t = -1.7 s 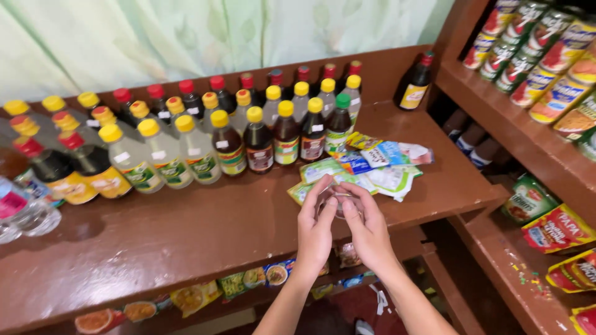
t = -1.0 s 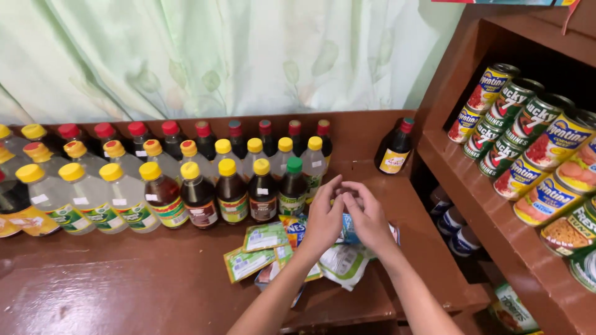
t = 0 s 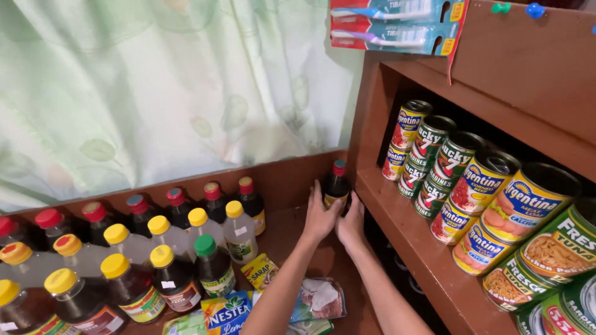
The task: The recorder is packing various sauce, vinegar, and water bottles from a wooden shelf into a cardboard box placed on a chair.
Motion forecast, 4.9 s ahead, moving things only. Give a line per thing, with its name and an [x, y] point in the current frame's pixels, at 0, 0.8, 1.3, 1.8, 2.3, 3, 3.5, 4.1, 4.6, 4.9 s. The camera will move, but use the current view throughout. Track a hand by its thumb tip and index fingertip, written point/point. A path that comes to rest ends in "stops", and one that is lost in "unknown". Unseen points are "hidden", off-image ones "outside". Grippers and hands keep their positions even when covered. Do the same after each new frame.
dark sauce bottle with yellow label and teal-topped red cap: [336, 187] [330, 205] [276, 266] outside outside outside hidden hidden hidden outside
left hand: [340, 201]/[314, 179] [334, 218]/[316, 196] [279, 293]/[250, 252] outside outside unknown
right hand: [334, 205]/[355, 190] [333, 220]/[346, 203] [277, 290]/[296, 255] outside outside outside unknown

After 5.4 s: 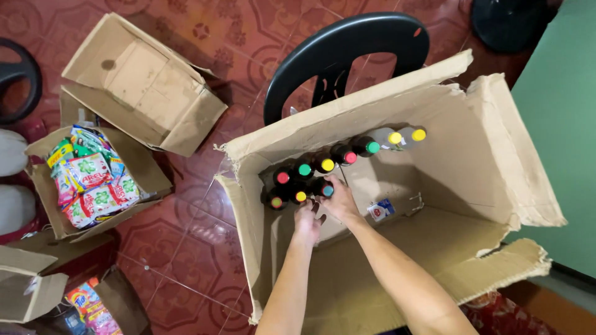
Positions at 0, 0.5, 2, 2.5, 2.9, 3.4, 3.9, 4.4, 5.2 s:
left hand: [311, 201]/[312, 198] [310, 195]/[313, 191] [381, 270]/[385, 250] outside outside unknown
right hand: [318, 198]/[325, 178] [313, 189]/[326, 173] [413, 298]/[417, 278] outside outside unknown

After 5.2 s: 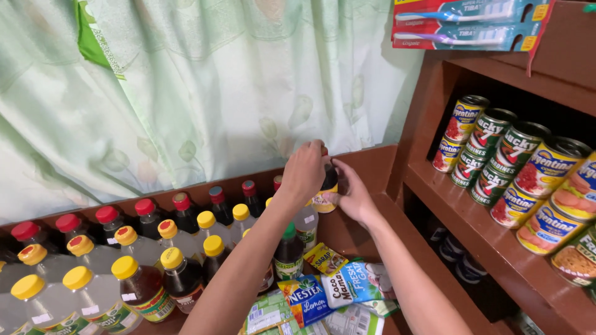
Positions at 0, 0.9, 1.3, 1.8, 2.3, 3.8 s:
dark sauce bottle with yellow label and gold-topped red cap: [324, 184] [308, 247] outside outside outside outside
left hand: [326, 157]/[321, 148] [297, 203]/[287, 175] [190, 328]/[218, 294] outside outside unknown
right hand: [324, 197]/[332, 162] [316, 256]/[313, 214] outside/[228, 300] outside outside unknown

